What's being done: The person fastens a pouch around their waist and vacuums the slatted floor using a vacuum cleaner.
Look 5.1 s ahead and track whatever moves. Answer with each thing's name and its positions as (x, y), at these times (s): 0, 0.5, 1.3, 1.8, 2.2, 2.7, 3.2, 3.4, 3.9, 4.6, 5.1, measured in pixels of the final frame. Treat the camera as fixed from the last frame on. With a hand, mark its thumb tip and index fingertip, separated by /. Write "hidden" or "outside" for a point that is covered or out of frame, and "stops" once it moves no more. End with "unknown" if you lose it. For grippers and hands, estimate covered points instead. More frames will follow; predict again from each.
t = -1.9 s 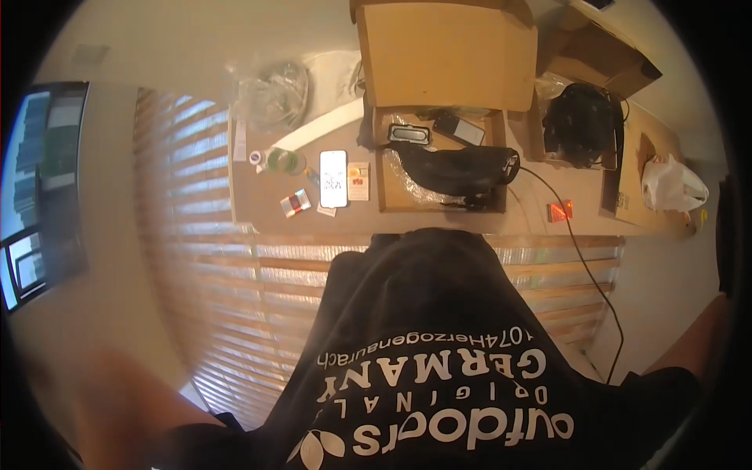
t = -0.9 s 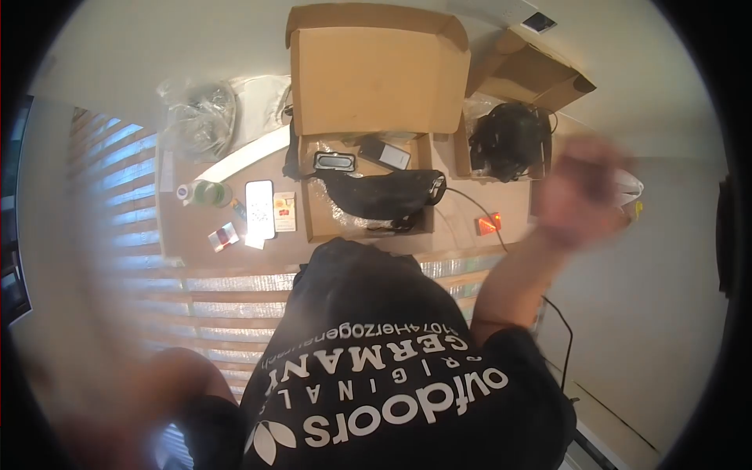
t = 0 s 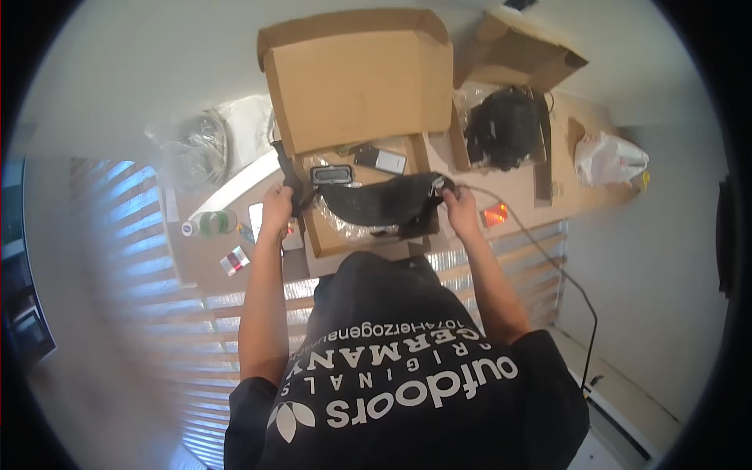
black waist pouch: (378, 201) (372, 205) (393, 307) (432, 356) (474, 389) (463, 421) (474, 403) (476, 406) (377, 430) hidden hidden
left hand: (288, 190)/(294, 185) (281, 190)/(293, 181) (387, 290)/(410, 269) (492, 374)/(488, 364) (509, 399)/(503, 391) (497, 428)/(494, 425) (477, 443)/(479, 447) (479, 441)/(482, 448) (424, 315)/(418, 308) (474, 402)/(470, 399) (510, 416)/(509, 415)
right hand: (444, 192)/(445, 193) (464, 188)/(459, 178) (488, 325)/(489, 318) (503, 376)/(511, 369) (490, 409)/(500, 400) (486, 424)/(485, 421) (468, 429)/(471, 426) (461, 442)/(461, 441) (371, 435)/(368, 433) (399, 459)/(394, 454) (411, 463)/(407, 459)

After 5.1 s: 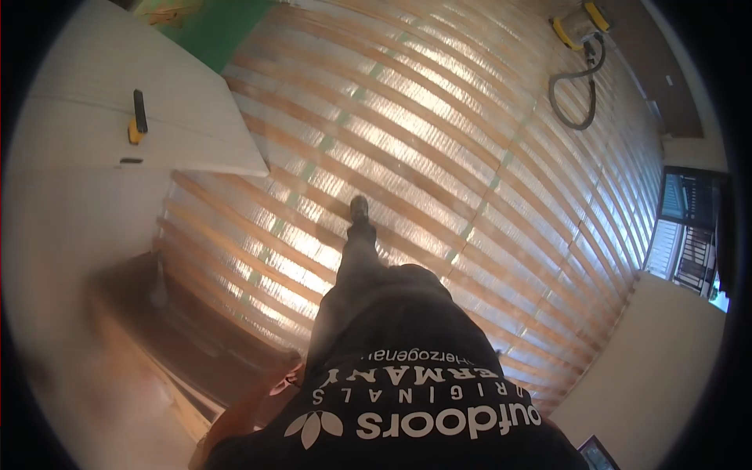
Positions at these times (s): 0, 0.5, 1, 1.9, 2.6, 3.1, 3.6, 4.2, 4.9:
left hand: (292, 346)/(292, 357) (383, 166)/(381, 169) (458, 81)/(443, 87) outside outside/(431, 1) (474, 1)/(476, 14) (509, 45)/(508, 56) (520, 47)/(514, 45) (501, 58)/(494, 61)
right hand: (471, 368)/(470, 366) (518, 213)/(514, 218) (551, 112)/(538, 117) (552, 75)/(552, 79) (580, 108)/(577, 113) (564, 62)/(563, 76) (512, 57)/(506, 75) (512, 47)/(503, 68) (519, 51)/(514, 66)

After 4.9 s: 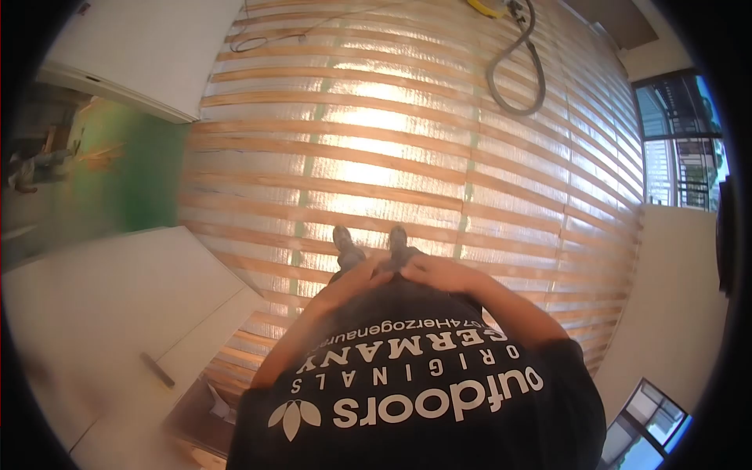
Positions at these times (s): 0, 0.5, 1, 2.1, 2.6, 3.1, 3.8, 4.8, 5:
left hand: (389, 277)/(388, 261) (321, 315)/(327, 313) (326, 357)/(337, 352) (372, 205)/(365, 207) (467, 21)/(461, 22) (512, 67)/(506, 67) (568, 16)/(564, 16) outside outside
right hand: (403, 274)/(406, 278) (427, 278)/(423, 278) (474, 310)/(471, 305) (514, 263)/(509, 254) (552, 165)/(546, 171) (602, 94)/(599, 98) (614, 109)/(613, 110) (601, 27)/(601, 29) (583, 14)/(584, 17)

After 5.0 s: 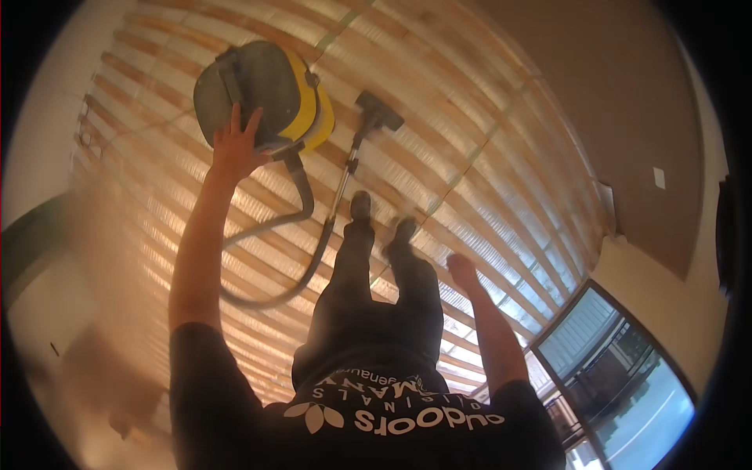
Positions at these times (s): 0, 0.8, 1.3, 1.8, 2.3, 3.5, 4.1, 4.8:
yellow and grey vacuum cleaner: (263, 99) (263, 99) (263, 99) (263, 99) (263, 99) (263, 99) (267, 120) (275, 136)
metal vacuum wand with floor nozzle and hose: (349, 168) (349, 168) (349, 174) (405, 141) (509, 100) outside outside outside
left hand: (265, 154)/(256, 105) (250, 159)/(244, 131) (248, 156)/(250, 128) (264, 149)/(258, 120) (437, 243)/(427, 237) (407, 102)/(391, 90) (239, 57)/(221, 77) (240, 75)/(226, 93)
right hand: (449, 261)/(449, 265) (358, 195)/(361, 195) (336, 181)/(341, 186) (390, 154)/(393, 157) (508, 122)/(502, 125) (590, 90)/(581, 75) outside/(450, 0) outside/(312, 2)

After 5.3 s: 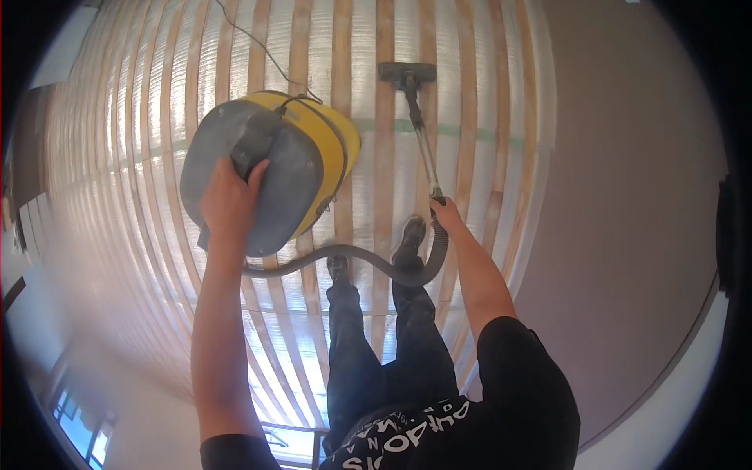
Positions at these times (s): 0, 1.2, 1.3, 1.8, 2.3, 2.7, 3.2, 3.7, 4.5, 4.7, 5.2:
yellow and grey vacuum cleaner: (266, 170) (249, 221) (244, 229) (207, 248) (193, 234) (192, 236) stops
metal vacuum wand with floor nozzle and hose: (419, 129) (415, 251) (415, 257) (424, 249) (348, 19) (353, 69) (351, 133) (357, 225) (326, 117) (292, 45) (294, 77)
left hand: (264, 163)/(232, 170) (210, 280)/(206, 277) (206, 281)/(204, 282) (160, 274)/(156, 275) (142, 249)/(135, 252) (142, 252)/(135, 255) stops
right hand: (431, 200)/(436, 203) (420, 321)/(427, 318) (422, 328)/(429, 324) (446, 333)/(450, 331) (365, 57)/(368, 64) (370, 125)/(385, 123) (368, 204)/(380, 206) (366, 295)/(376, 295) (347, 185)/(358, 185) (309, 77)/(313, 91) (304, 128)/(323, 128)

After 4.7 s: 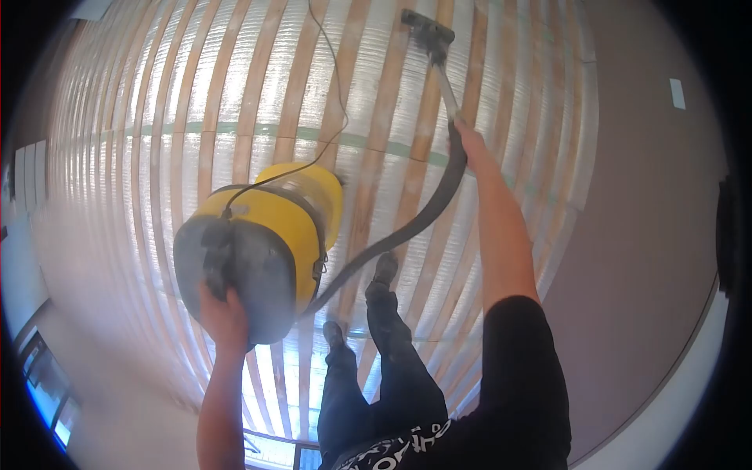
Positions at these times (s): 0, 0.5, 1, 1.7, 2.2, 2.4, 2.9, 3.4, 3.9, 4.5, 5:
yellow and grey vacuum cleaner: (256, 256) (252, 255) (252, 275) (256, 291) (246, 275) (243, 271) (245, 257) (245, 269) (251, 275) (257, 270) (265, 275)
metal vacuum wand with floor nozzle and hose: (443, 79) (422, 108) (415, 181) (402, 272) (415, 284) (413, 192) (386, 96) (389, 174) (399, 250) (421, 259) (431, 171)
right hand: (455, 122)/(449, 135) (425, 168)/(435, 170) (420, 254)/(429, 249) (404, 342)/(415, 333) (442, 345)/(439, 346) (445, 269)/(442, 268) (387, 147)/(402, 149) (403, 250)/(416, 239) (420, 324)/(430, 312) (450, 333)/(450, 330) (426, 237)/(438, 232)

